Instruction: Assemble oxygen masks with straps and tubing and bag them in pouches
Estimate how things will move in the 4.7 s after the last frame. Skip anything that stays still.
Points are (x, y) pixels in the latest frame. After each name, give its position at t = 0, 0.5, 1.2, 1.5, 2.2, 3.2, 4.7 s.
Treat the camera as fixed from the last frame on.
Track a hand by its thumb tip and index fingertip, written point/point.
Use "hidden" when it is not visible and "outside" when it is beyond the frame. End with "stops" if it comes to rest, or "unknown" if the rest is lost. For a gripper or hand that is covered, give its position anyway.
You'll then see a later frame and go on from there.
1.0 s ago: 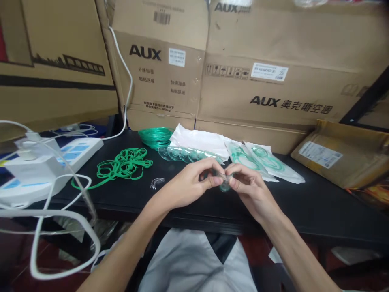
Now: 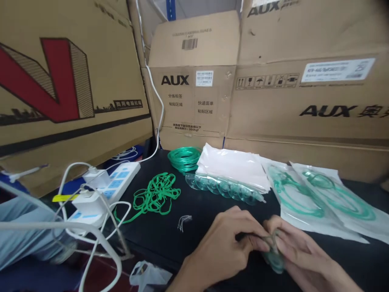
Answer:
clear green oxygen mask: (274, 252) (258, 235) (261, 226) (272, 231) (283, 248) (296, 257) (296, 229)
green elastic strap: hidden hidden (163, 190) (197, 152) (246, 241) (262, 245) (259, 242)
left hand: (266, 245)/(276, 252) (247, 232)/(248, 220) (161, 173)/(164, 170) (196, 161)/(193, 155) (240, 234)/(243, 241) (243, 236)/(249, 227) (275, 234)/(275, 232)
right hand: (273, 236)/(270, 241) (255, 232)/(251, 212) (259, 229)/(252, 209) (267, 229)/(258, 208) (270, 252)/(251, 238) (289, 261)/(293, 267) (303, 235)/(295, 216)

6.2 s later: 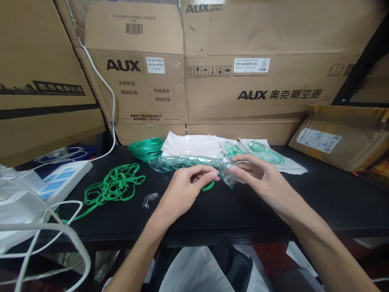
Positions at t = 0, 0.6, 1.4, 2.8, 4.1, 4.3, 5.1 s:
clear green oxygen mask: (227, 172) (226, 173) (226, 177) (227, 186) (229, 195) (230, 188) (231, 177)
green elastic strap: (208, 187) (211, 188) (213, 190) (230, 180) (212, 201) (211, 203) (217, 193)
left hand: (218, 173)/(219, 181) (220, 176)/(223, 171) (223, 177)/(224, 186) (222, 184)/(222, 196) (204, 182)/(207, 182) (208, 179)/(208, 183) (216, 183)/(221, 179)
right hand: (229, 170)/(229, 164) (226, 172)/(226, 165) (224, 178)/(224, 182) (244, 161)/(244, 165) (230, 209)/(222, 190) (230, 202)/(224, 184) (233, 196)/(232, 176)

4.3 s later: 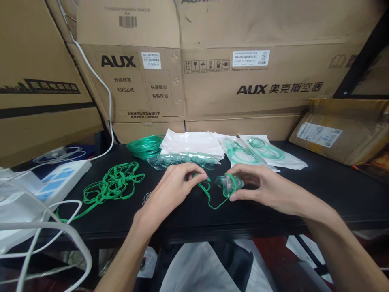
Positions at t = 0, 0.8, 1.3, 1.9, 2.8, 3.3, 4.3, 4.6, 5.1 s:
clear green oxygen mask: (230, 184) (230, 174) (231, 163) (230, 163) (225, 176) (227, 184) (213, 181) (213, 180) (210, 168)
green elastic strap: (211, 200) (216, 190) (210, 180) (210, 181) (213, 183) (218, 181) (219, 168) (218, 171) (203, 164)
left hand: (207, 175)/(207, 179) (215, 180)/(221, 176) (214, 169)/(214, 165) (214, 169)/(214, 171) (214, 173)/(217, 169) (219, 176)/(223, 171) (214, 176)/(212, 172) (214, 179)/(212, 175) (207, 158)/(203, 151)
right hand: (230, 198)/(223, 180) (233, 193)/(231, 172) (232, 179)/(232, 163) (230, 178)/(231, 164) (231, 182)/(223, 170) (223, 173)/(220, 174) (244, 159)/(245, 161) (240, 162)/(240, 162) (220, 180)/(223, 167)

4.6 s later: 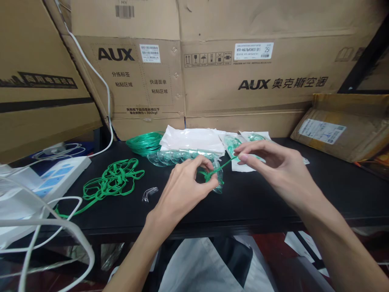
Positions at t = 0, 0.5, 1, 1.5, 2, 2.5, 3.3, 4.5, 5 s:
clear green oxygen mask: (213, 177) (210, 164) (210, 168) (210, 168) (213, 169) (221, 171) (213, 162) (224, 168) (238, 161)
green elastic strap: (219, 168) (204, 160) (210, 170) (210, 177) (212, 168) (210, 166) (203, 162) (206, 189) (217, 171)
left hand: (214, 176)/(212, 172) (207, 154)/(204, 148) (206, 155)/(207, 149) (205, 154)/(210, 151) (210, 161)/(212, 153) (214, 159)/(218, 157) (206, 155)/(209, 157) (213, 164)/(213, 159) (215, 172)/(216, 173)
right hand: (242, 158)/(241, 158) (221, 177)/(224, 163) (226, 175)/(220, 175) (225, 177)/(218, 174) (227, 168)/(229, 169) (228, 161)/(215, 159) (211, 173)/(218, 151) (215, 169)/(210, 153) (237, 151)/(233, 148)

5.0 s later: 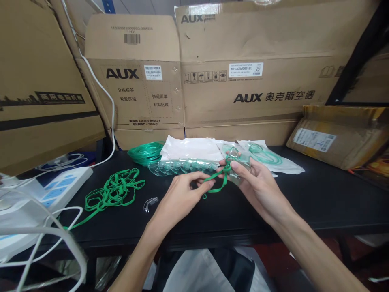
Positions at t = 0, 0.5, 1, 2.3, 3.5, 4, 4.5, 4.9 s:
clear green oxygen mask: (238, 169) (243, 161) (251, 157) (226, 189) (235, 185) stops
green elastic strap: (217, 179) (208, 157) (210, 173) (204, 190) (206, 187) (206, 187) (206, 187) (207, 209)
coil of green tubing: hidden hidden hidden (151, 149) hidden (124, 74) (116, 21) (198, 158)
left hand: (214, 181)/(216, 182) (180, 154)/(182, 156) (189, 176)/(185, 185) (153, 149)/(149, 150) unknown
right hand: (233, 161)/(230, 158) (245, 152)/(242, 151) (252, 155)/(244, 145) (225, 198)/(217, 182) unknown

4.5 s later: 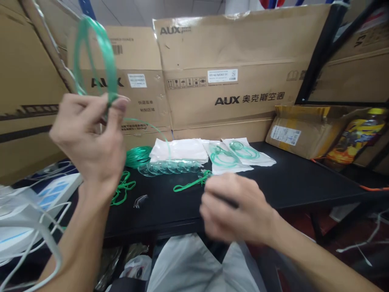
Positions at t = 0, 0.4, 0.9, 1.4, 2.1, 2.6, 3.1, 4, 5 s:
clear green oxygen mask: (207, 176) (207, 176) (207, 176) (207, 176) (211, 178) (220, 185) (234, 173) (265, 147) (207, 206)
green elastic strap: (190, 184) (191, 202) (207, 212) (204, 204) (207, 199) (214, 200) (229, 191) (262, 174) (206, 210)
coil of green tubing: (95, 63) (174, 159) (181, 184) (179, 186) (180, 189) (182, 194) (187, 198) (196, 197) (194, 188)
left hand: (128, 106)/(116, 96) (174, 179)/(181, 174) (191, 195)/(194, 196) (194, 204)/(195, 196) (173, 182)/(177, 180) (168, 184)/(172, 187) (160, 191)/(169, 190) (180, 213)/(184, 209) (189, 204)/(198, 200)
right hand: (204, 206)/(201, 205) (201, 191)/(185, 191) (212, 207)/(197, 212) (211, 210)/(205, 216) (216, 184)/(212, 175) (226, 185)/(230, 185) unknown

